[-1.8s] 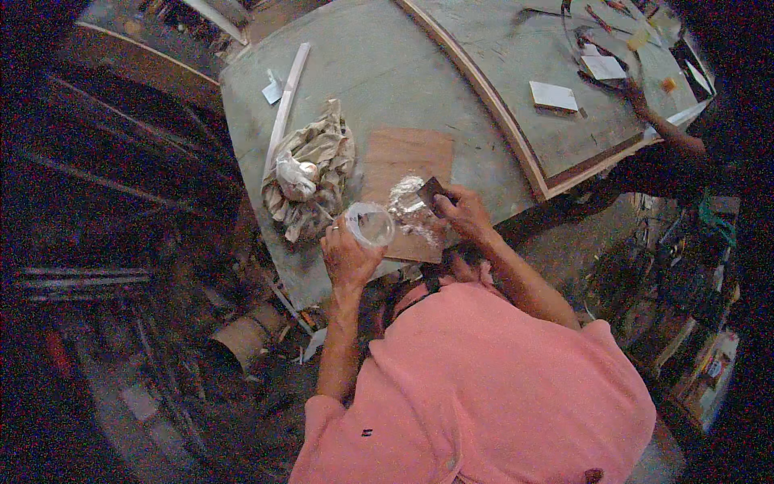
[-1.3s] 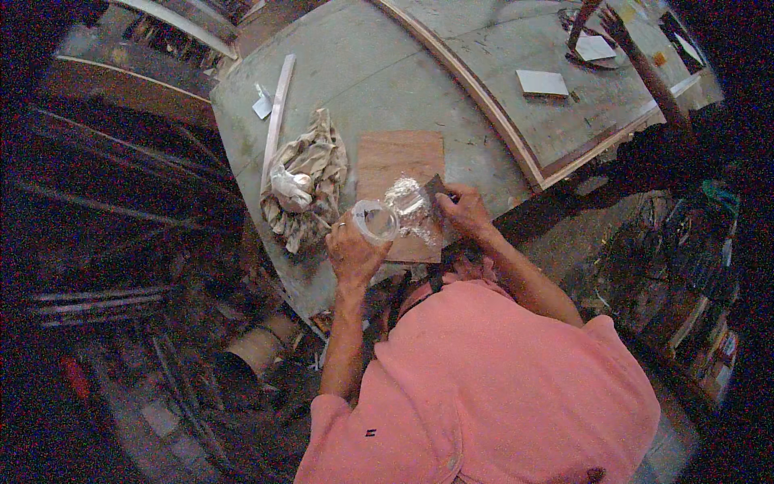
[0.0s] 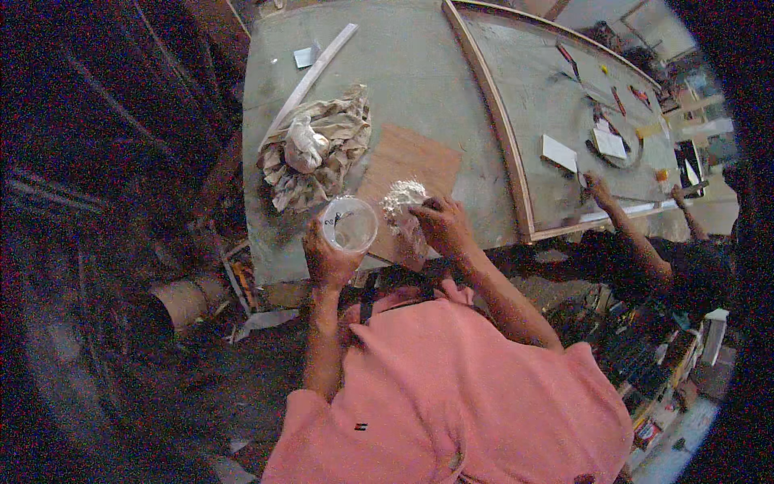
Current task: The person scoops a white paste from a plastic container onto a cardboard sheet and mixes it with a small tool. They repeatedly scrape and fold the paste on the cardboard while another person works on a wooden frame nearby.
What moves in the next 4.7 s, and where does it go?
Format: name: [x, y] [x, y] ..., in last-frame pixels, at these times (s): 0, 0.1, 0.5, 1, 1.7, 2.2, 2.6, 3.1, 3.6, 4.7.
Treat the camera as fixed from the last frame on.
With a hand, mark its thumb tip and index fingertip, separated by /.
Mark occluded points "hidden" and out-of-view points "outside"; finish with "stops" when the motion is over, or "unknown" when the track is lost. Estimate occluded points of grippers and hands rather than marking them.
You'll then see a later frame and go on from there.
clear plastic cup: [348, 225] [348, 226] [354, 226] [356, 224] [359, 224] [358, 228] [365, 230] [380, 225] [381, 221] [351, 236]
small dark scraper: [418, 212] [412, 228] [422, 212] [422, 216] [448, 189] [413, 214] [410, 233] [409, 235] [433, 228] [415, 218]
left hand: [368, 240]/[332, 209] [368, 242]/[332, 210] [372, 243]/[336, 206] [375, 240]/[340, 205] [375, 239]/[342, 206] [374, 244]/[341, 210] [377, 248]/[349, 217] [383, 245]/[357, 211] [382, 242]/[359, 207] [368, 250]/[337, 220]
right hand: [422, 222]/[412, 208] [425, 241]/[412, 227] [426, 221]/[417, 210] [427, 230]/[419, 218] [449, 193]/[450, 190] [422, 226]/[410, 213] [424, 251]/[409, 230] [420, 247]/[412, 232] [435, 236]/[429, 221] [430, 220]/[414, 214]

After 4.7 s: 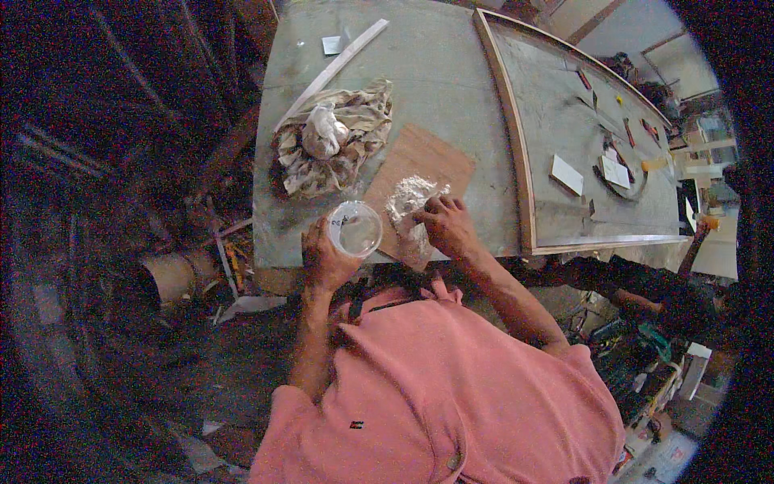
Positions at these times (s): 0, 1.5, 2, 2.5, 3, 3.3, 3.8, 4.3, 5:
clear plastic cup: [354, 229] [386, 217] [358, 214] [296, 219] [284, 220] [287, 219] [287, 219] [287, 219] [276, 217]
small dark scraper: [415, 219] [427, 212] [409, 232] [414, 215] [416, 227] [420, 195] [418, 207] [430, 195] [408, 215]
left hand: [367, 245]/[340, 211] [382, 232]/[368, 200] [369, 232]/[344, 194] [317, 229]/[276, 212] [318, 232]/[279, 214] [354, 257]/[323, 238] [383, 240]/[367, 214] [383, 242]/[367, 215] [306, 232]/[262, 215]
right hand: [430, 223]/[415, 215] [432, 224]/[427, 213] [411, 245]/[404, 233] [424, 228]/[411, 213] [428, 242]/[415, 229] [425, 206]/[416, 197] [430, 214]/[414, 206] [435, 207]/[424, 197] [421, 223]/[408, 210]

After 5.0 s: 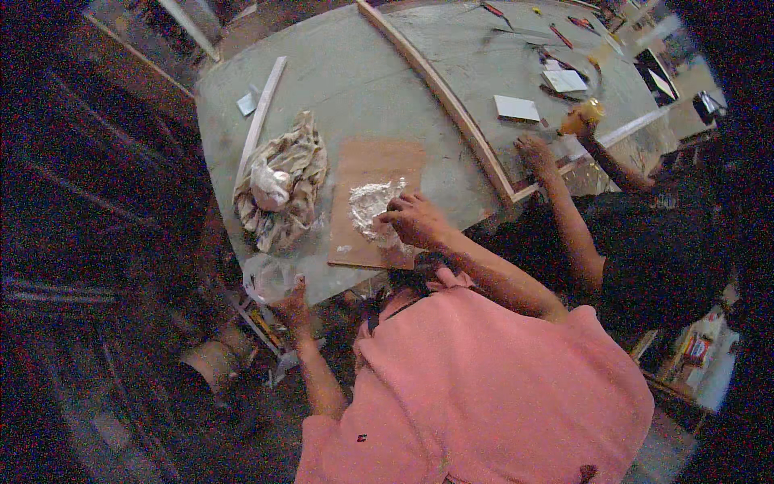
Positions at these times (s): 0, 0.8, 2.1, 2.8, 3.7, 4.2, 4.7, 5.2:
clear plastic cup: [270, 277] [315, 258] [289, 266] [289, 259] stops
small dark scraper: [383, 223] [387, 230] [389, 247] [410, 232] [417, 214] [425, 242] [414, 266] [419, 316]
brown mixing board: [377, 203] [377, 203] [377, 203] [377, 203] [376, 212] [377, 208] [349, 252] [367, 304]
left hand: [304, 277]/[261, 279] [341, 267]/[304, 247] [320, 264]/[284, 255] [354, 284]/[317, 280] [372, 261]/[342, 246] [364, 259]/[335, 238] [348, 293]/[325, 264] [355, 330]/[340, 305]
right hand: [398, 225]/[382, 218] [398, 240]/[383, 229] [401, 252]/[383, 243] [413, 236]/[400, 231] [420, 218]/[418, 217] [430, 245]/[430, 250] [415, 266]/[416, 268] [418, 318]/[417, 318]

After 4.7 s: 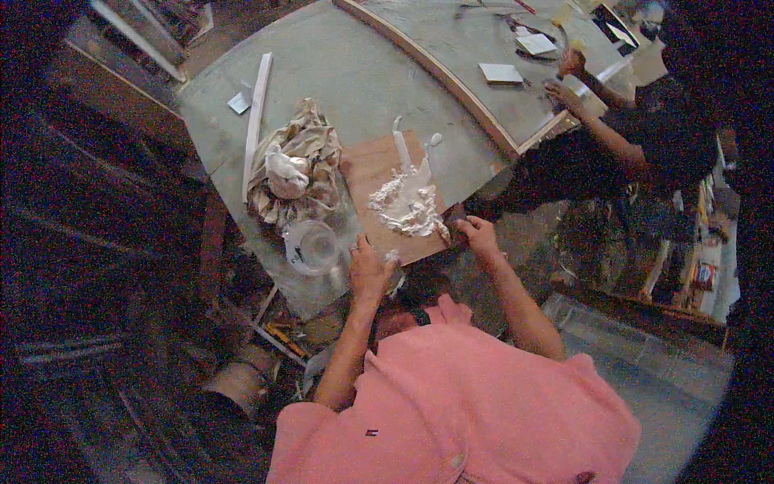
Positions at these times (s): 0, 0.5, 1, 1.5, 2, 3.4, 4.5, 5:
small dark scraper: [455, 220] [472, 273] [451, 297] [463, 335] [478, 360] [473, 294] [495, 246] [494, 245]
brown mixing board: [394, 200] [419, 254] [421, 273] [454, 287] [452, 290] [420, 237] [403, 244] [413, 238]
left hand: [394, 260]/[360, 233] [407, 305]/[384, 280] [394, 316]/[387, 294] [416, 316]/[415, 297] [419, 315]/[419, 298] [383, 274]/[362, 252] [408, 261]/[397, 260] [405, 252]/[387, 252]
right hand: [457, 220]/[456, 223] [472, 276]/[470, 277] [457, 304]/[452, 298] [468, 338]/[468, 326] [484, 365]/[481, 358] [483, 287]/[473, 290] [501, 241]/[493, 243] [503, 244]/[493, 243]

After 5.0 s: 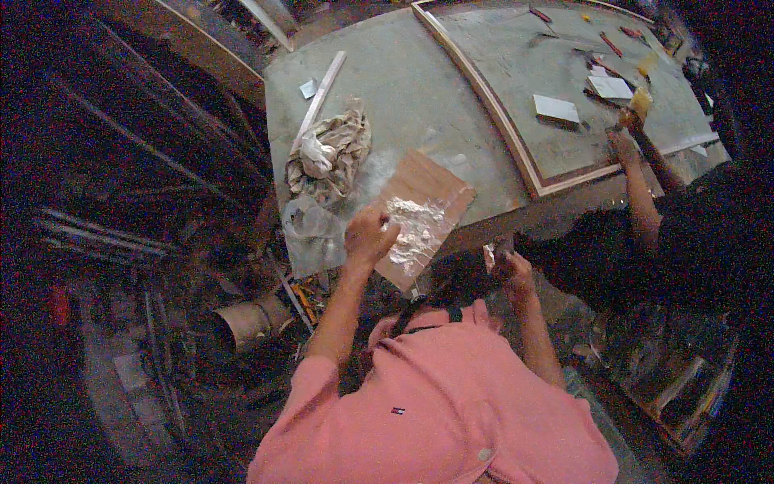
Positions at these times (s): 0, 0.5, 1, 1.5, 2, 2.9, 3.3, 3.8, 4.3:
small dark scraper: [497, 255] [481, 258] [448, 245] [451, 245] [446, 252] [448, 260] [447, 244] [438, 233] [458, 210]
brown mixing board: [415, 219] [413, 221] [433, 203] [435, 208] [431, 218] [445, 221] [435, 206] [425, 200] [421, 198]
crumpled beige rag with white wad: [329, 152] [329, 152] [349, 139] [361, 99] [415, 70] [384, 127] [371, 115] stops
left hand: [395, 225]/[383, 221] [272, 228]/[255, 208] [358, 160]/[359, 116] [367, 95]/[363, 76] [431, 77]/[445, 67] [371, 140]/[387, 141] [359, 102]/[375, 91] [334, 112]/[345, 80] [367, 269]/[362, 260]
right hand: [506, 257]/[498, 253] [491, 257]/[481, 253] [450, 243]/[443, 239] [449, 247]/[447, 243] [444, 254]/[447, 251] [445, 261]/[457, 258] [446, 244]/[452, 239] [442, 235]/[437, 233] [462, 216]/[461, 212]

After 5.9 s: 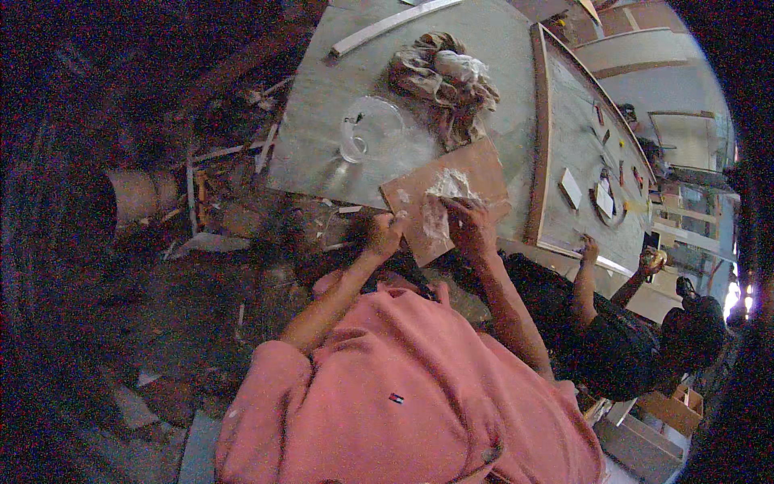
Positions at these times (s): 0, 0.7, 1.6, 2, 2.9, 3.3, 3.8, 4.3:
small dark scraper: [450, 203] [433, 204] [458, 199] [460, 170] [474, 216] [464, 233] [450, 228] [442, 232]
right hand: [452, 210]/[444, 201] [444, 211]/[428, 204] [470, 210]/[458, 197] [473, 177]/[462, 170] [475, 224]/[473, 214] [460, 238]/[457, 235] [450, 246]/[447, 224] [445, 250]/[433, 237]

